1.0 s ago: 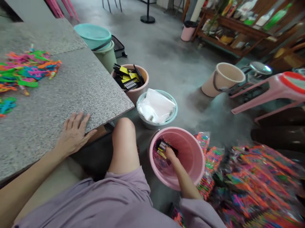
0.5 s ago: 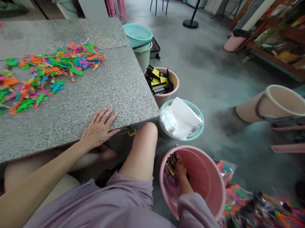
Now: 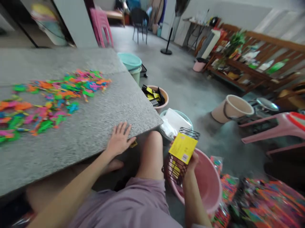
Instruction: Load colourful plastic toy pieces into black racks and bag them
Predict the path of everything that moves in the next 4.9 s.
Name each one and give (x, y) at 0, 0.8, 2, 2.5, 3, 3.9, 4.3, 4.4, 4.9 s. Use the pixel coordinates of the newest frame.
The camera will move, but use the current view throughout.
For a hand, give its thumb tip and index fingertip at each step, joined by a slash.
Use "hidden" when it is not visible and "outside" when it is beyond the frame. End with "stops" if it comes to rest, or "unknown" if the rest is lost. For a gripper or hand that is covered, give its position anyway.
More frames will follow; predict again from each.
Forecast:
black plastic rack with yellow label: (182, 155) (96, 136) (94, 129) (94, 129) (96, 129) (91, 129) (94, 127) (93, 127) (96, 129)
pink and green toy gun: hidden hidden (43, 137) (57, 133) (55, 144) stops
blue and green toy gun: hidden (73, 109) (73, 109) (73, 109) (73, 109) (69, 117) (67, 133) (65, 137) (78, 134)
left hand: (136, 136)/(132, 126) (87, 143)/(83, 133) (108, 146)/(102, 137) (109, 145)/(100, 136) (110, 146)/(105, 136) (104, 146)/(95, 134) (104, 146)/(96, 134) (104, 146)/(95, 134) (108, 146)/(98, 135)
right hand: (181, 150)/(171, 144) (85, 126)/(81, 124) (62, 146)/(69, 140) (77, 146)/(79, 143) (82, 150)/(80, 147) (74, 116)/(71, 118) (69, 139)/(63, 139) (70, 139)/(62, 140) (77, 138)/(69, 141)

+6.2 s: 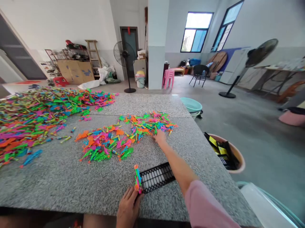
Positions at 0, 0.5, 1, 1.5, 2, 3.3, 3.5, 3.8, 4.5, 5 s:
black plastic rack with yellow label: (157, 177) (156, 177) (157, 175) (158, 175) (154, 172) (155, 176) (153, 174) (151, 171) stops
blue and green toy gun: (138, 175) (137, 177) (137, 175) (136, 173) (135, 172) (134, 168) (132, 163) hidden hidden hidden
pink and green toy gun: hidden (161, 171) (147, 183) (140, 182) (139, 185) hidden hidden hidden hidden hidden
pink and blue toy gun: hidden hidden hidden hidden hidden (163, 138) (163, 138) (163, 137) (173, 159) (144, 173)
left hand: (141, 194)/(142, 189) (139, 193)/(141, 179) (140, 190)/(142, 173) (140, 196)/(143, 170) (141, 183)/(141, 175) (137, 184)/(138, 176) (136, 182)/(139, 176) (135, 181)/(138, 175) (130, 179)/(136, 171) (132, 181)/(136, 173)
right hand: (154, 136)/(156, 133) (149, 182)/(151, 181) (144, 190)/(144, 183) (141, 187)/(139, 181) (165, 140)/(163, 135) (135, 171)/(135, 168) (137, 168)/(134, 163) (167, 144)/(168, 141) (175, 150)/(175, 153) (137, 183)/(137, 183)

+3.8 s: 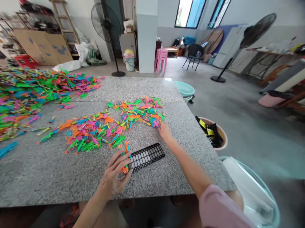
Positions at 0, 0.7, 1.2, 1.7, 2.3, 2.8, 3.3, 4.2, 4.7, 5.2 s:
pink and blue toy gun: (156, 123) (167, 144) (136, 160) (127, 161) (126, 162) (124, 163) hidden hidden hidden hidden
blue and green toy gun: hidden hidden hidden hidden hidden (154, 121) (155, 131) (131, 149) (124, 149) (128, 148)
left hand: (128, 168)/(131, 162) (123, 167)/(128, 159) (125, 168)/(128, 161) (126, 168)/(129, 153) (128, 166)/(129, 157) stops
right hand: (160, 129)/(161, 126) (169, 135)/(168, 137) (131, 168)/(131, 168) (129, 167)/(129, 165) (130, 169)/(129, 166) (114, 147)/(108, 143) (158, 136)/(155, 136) (126, 155)/(124, 149) (130, 151)/(126, 144) unknown

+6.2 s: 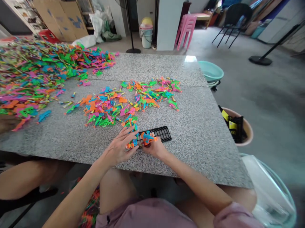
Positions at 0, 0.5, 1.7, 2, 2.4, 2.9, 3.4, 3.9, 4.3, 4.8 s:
blue and orange toy gun: (148, 137) (137, 140) (137, 140) hidden hidden hidden hidden hidden hidden hidden
pink and green toy gun: hidden hidden (164, 114) (151, 126) (137, 127) (136, 128) hidden hidden hidden hidden
orange and green toy gun: hidden hidden hidden hidden hidden (149, 102) (147, 113) (146, 135) (145, 135) (138, 140)
left hand: (136, 145)/(140, 138) (136, 145)/(142, 131) (137, 144)/(139, 138) (137, 144)/(139, 138) (138, 144)/(141, 139) (137, 143)/(141, 138) (137, 144)/(139, 140) (136, 144)/(140, 140) (135, 142)/(138, 140) (140, 143)/(142, 133)
right hand: (144, 145)/(143, 146) (139, 147)/(138, 142) (158, 122)/(158, 123) (143, 133)/(144, 129) (137, 133)/(133, 130) (155, 107)/(154, 103) (154, 114)/(152, 114) (142, 144)/(142, 142) (143, 143)/(142, 140) (141, 144)/(139, 138)

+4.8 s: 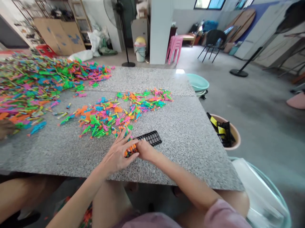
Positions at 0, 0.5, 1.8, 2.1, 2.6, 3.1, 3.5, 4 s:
blue and orange toy gun: hidden (144, 120) (163, 120) (147, 131) (133, 137) (133, 136) hidden hidden
orange and green toy gun: hidden hidden hidden hidden hidden (144, 108) (167, 123) (144, 144)
left hand: (135, 151)/(138, 141) (133, 151)/(137, 146) stops
right hand: (137, 153)/(135, 146) (140, 125)/(141, 124) (161, 124)/(163, 125) (139, 139)/(140, 135) (134, 140)/(131, 137) (148, 111)/(147, 110) (169, 130)/(172, 128) (138, 152)/(138, 152)

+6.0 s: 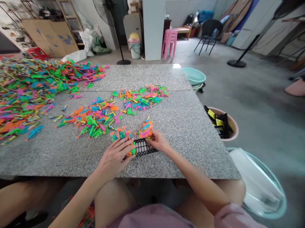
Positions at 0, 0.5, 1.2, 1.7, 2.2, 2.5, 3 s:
pink and orange toy gun: (145, 132) (133, 133) (133, 135) hidden hidden hidden hidden
blue and orange toy gun: (146, 123) (146, 123) (149, 127) (145, 145) (142, 146) (138, 149) (137, 147)
left hand: (133, 154)/(136, 147) (134, 152)/(138, 145) (134, 152)/(138, 147) (135, 153)/(138, 145) (134, 151)/(139, 140) (132, 151)/(140, 138) (136, 152)/(137, 143)
right hand: (148, 138)/(147, 136) (136, 139)/(134, 137) (153, 120)/(152, 123) (142, 153)/(143, 151) (141, 152)/(140, 150) (139, 152)/(138, 149) (154, 124)/(151, 124)

